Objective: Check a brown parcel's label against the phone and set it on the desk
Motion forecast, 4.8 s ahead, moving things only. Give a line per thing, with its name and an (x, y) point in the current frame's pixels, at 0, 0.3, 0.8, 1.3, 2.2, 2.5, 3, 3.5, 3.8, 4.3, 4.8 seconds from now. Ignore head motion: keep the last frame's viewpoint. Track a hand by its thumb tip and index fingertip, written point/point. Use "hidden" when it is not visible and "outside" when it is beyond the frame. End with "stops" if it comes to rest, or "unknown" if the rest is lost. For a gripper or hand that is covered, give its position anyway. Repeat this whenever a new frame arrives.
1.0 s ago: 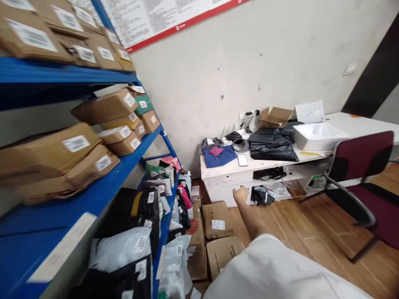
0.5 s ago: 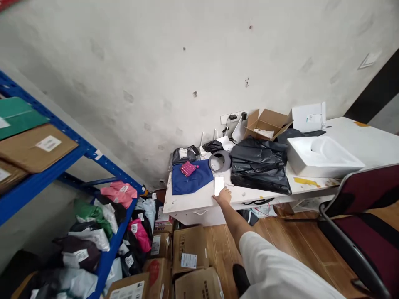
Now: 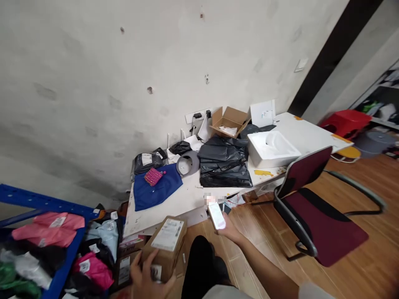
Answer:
smartphone in a clear sleeve: (216, 215) (266, 214) (241, 178) (236, 170) outside hidden hidden hidden hidden hidden hidden
small brown parcel with a white label: (165, 245) (206, 187) (210, 176) (213, 177) (320, 214) outside outside outside hidden hidden hidden
left hand: (173, 256)/(162, 242) (203, 199)/(195, 186) (205, 179)/(201, 176) (209, 176)/(209, 180) (313, 207)/(308, 203) outside outside outside unknown
right hand: (214, 230)/(214, 213) (274, 245)/(256, 209) (262, 197)/(253, 189) (248, 189)/(246, 187) outside/(397, 264) unknown

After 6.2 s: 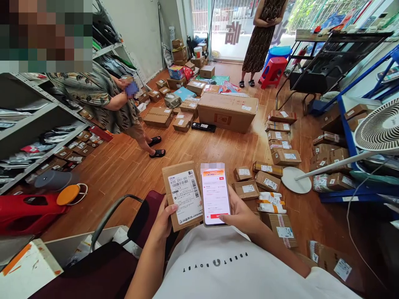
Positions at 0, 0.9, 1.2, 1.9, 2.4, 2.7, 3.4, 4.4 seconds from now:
right hand: (218, 219)/(213, 185) (218, 219)/(213, 185) (217, 220)/(213, 187) (217, 219)/(214, 186) (217, 220)/(213, 187) (218, 211)/(215, 185) (223, 186)/(219, 180) (222, 185)/(218, 177)

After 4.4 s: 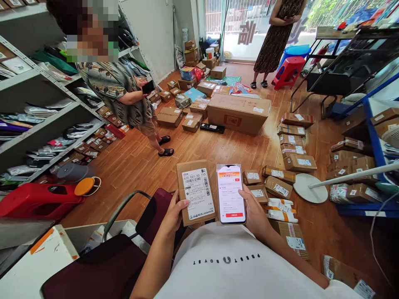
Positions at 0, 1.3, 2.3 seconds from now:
smartphone in a clear sleeve: (231, 194) (230, 191) (220, 169)
small brown parcel with a white label: (196, 193) (196, 190) (192, 168)
left hand: (188, 200)/(188, 184) (187, 196)/(191, 185) (184, 169)/(187, 163)
right hand: (237, 188)/(231, 179) (236, 189)/(230, 177) (217, 183)/(220, 162)

